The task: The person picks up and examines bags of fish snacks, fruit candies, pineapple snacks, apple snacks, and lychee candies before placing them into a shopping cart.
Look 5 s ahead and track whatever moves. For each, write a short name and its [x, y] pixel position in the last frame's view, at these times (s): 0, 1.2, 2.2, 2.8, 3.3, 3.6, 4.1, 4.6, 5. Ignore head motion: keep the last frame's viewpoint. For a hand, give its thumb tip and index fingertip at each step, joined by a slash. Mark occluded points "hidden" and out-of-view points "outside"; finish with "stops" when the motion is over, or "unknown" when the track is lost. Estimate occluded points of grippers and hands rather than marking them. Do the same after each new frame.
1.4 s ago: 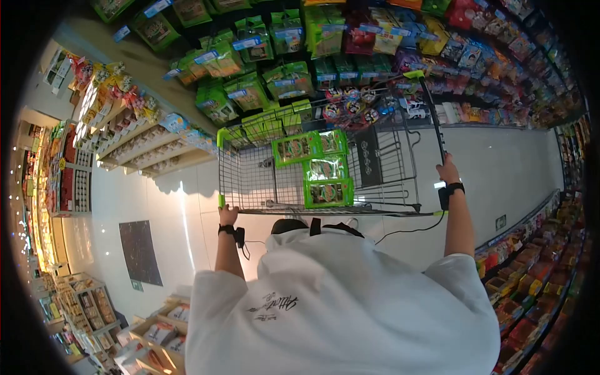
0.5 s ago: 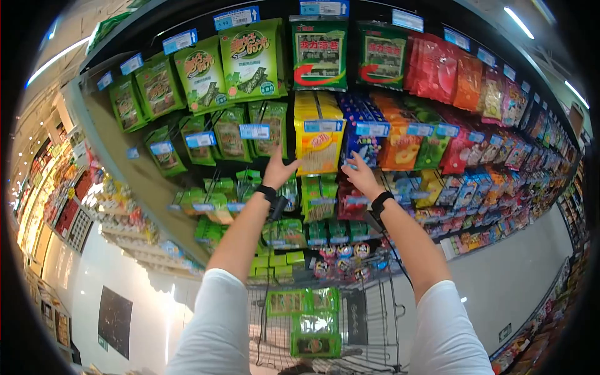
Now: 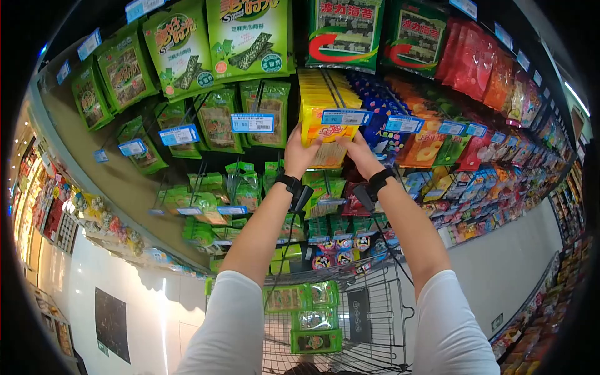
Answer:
yellow fish snack bags: [330, 131] outside outside outside outside outside outside outside outside
left hand: [322, 138]/[309, 122] outside outside outside outside/[216, 374] outside/[215, 373] outside outside/[232, 374] outside
right hand: [338, 138]/[338, 126] outside outside outside outside outside outside outside outside

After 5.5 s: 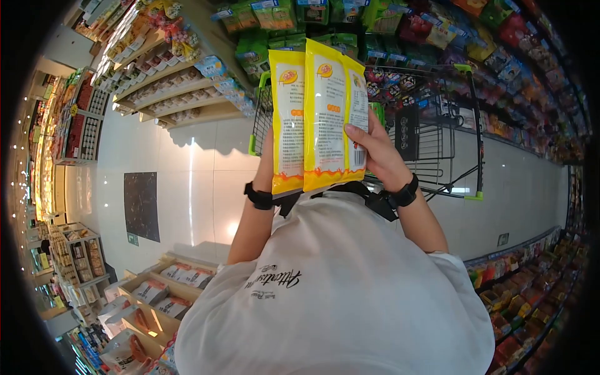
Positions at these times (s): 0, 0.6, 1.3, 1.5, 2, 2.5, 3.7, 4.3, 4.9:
wire shopping cart with green trim: [375, 129] [375, 129] [375, 129] [375, 129] [375, 129] [375, 129] [375, 129] [368, 126] [405, 125]
yellow fish snack bags: [317, 120] [338, 107] [325, 105] [327, 106] [326, 109] [313, 141] [325, 155] [339, 146] [339, 146]
left hand: [282, 126]/[301, 118] [324, 144]/[314, 121] [289, 131]/[290, 118] [280, 131]/[278, 118] [278, 125]/[281, 113] [295, 144]/[304, 131] [307, 129]/[297, 127] [255, 135]/[256, 141] [335, 39]/[324, 34]
right hand: [346, 128]/[349, 102] [357, 128]/[362, 110] [356, 142]/[363, 109] [374, 136]/[379, 110] [356, 121]/[361, 102] [379, 118]/[347, 120] [353, 134]/[364, 128] [409, 182]/[411, 184] [465, 31]/[461, 26]

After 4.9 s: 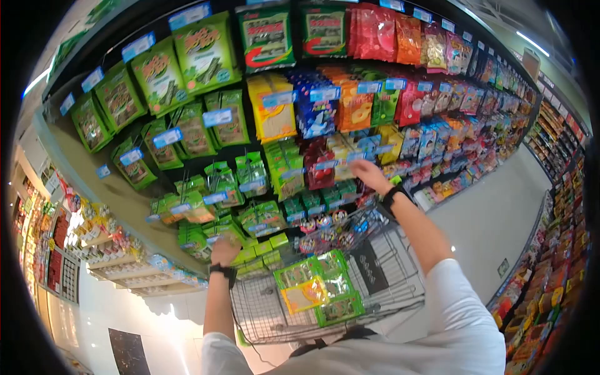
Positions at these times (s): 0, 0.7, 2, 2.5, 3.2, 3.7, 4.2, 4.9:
blue fruit candy bags: [318, 112] [310, 112] [339, 286] [365, 283] [377, 277] [375, 272] [366, 265] [362, 294]
left hand: [239, 243]/[230, 237] [321, 113]/[311, 110] [338, 330]/[319, 303] [378, 308]/[365, 294] [390, 304]/[381, 289] [403, 314]/[385, 288] [369, 294]/[361, 283] [348, 323]/[335, 298]
right hand: [353, 170]/[349, 165] [331, 112]/[334, 101] [349, 315]/[348, 295] [393, 292]/[391, 282] [408, 283]/[391, 274] [402, 281]/[392, 271] [404, 271]/[399, 263] [413, 307]/[412, 283]

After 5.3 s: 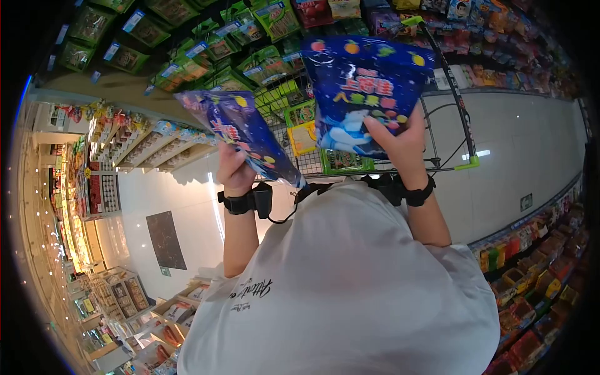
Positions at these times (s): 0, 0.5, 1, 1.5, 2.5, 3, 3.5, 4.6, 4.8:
blue fruit candy bags: [323, 112] [293, 132] [308, 145] [315, 153] [314, 152] [292, 141] [287, 111] [294, 135] [304, 148]
left hand: [237, 158]/[234, 127] [283, 129]/[288, 115] [304, 133]/[339, 144] [270, 155]/[293, 149] [275, 155]/[267, 129] [273, 155]/[263, 135] [277, 144]/[270, 130] [260, 138]/[274, 145] [291, 150]/[288, 154]
right hand: [365, 121]/[379, 92] [323, 164]/[316, 113] [323, 156]/[327, 67] [324, 133]/[330, 112] [324, 138]/[312, 118] [319, 141]/[320, 115] [312, 148]/[309, 107] [300, 134]/[302, 136] [307, 148]/[314, 151]

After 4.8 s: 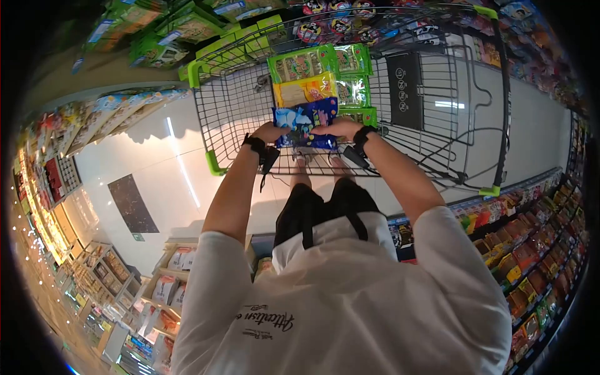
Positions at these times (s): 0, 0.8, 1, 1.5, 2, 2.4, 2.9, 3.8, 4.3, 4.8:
wire shopping cart with green trim: [345, 101] [345, 101] [345, 101] [354, 103] [360, 91] [412, 96] stops
orange pineapple snack bags: hidden hidden hidden hidden hidden hidden hidden [534, 36] [536, 229] [521, 276]
left hand: [292, 130]/[284, 131] [271, 106]/[274, 111] [250, 121]/[255, 120] [292, 171]/[281, 163] [337, 179]/[327, 171] [410, 76]/[402, 77] unknown
right hand: [315, 131]/[320, 129] [352, 125]/[353, 128] [391, 136]/[391, 135] [507, 172]/[514, 163] [501, 183]/[503, 173] [535, 144]/[539, 130] unknown

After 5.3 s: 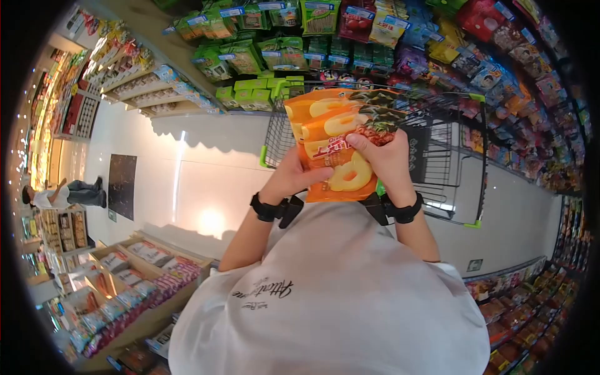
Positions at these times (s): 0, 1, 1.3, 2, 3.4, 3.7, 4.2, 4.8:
orange pineapple snack bags: [341, 145] [307, 114] [303, 109] [317, 140] [322, 137] [321, 115] [319, 109] [336, 125]
left hand: [333, 173]/[330, 134] [277, 129]/[287, 122] [259, 115]/[273, 112] [286, 147]/[287, 126] [292, 150]/[294, 126] [291, 143]/[286, 119] [284, 127]/[282, 110] [268, 118]/[282, 112]
right hand: [349, 138]/[355, 122] [321, 135]/[324, 121] [338, 126]/[336, 119] [339, 130]/[343, 116] [357, 128]/[363, 116] [374, 131]/[407, 104] [340, 131]/[341, 119] [371, 127]/[370, 119]

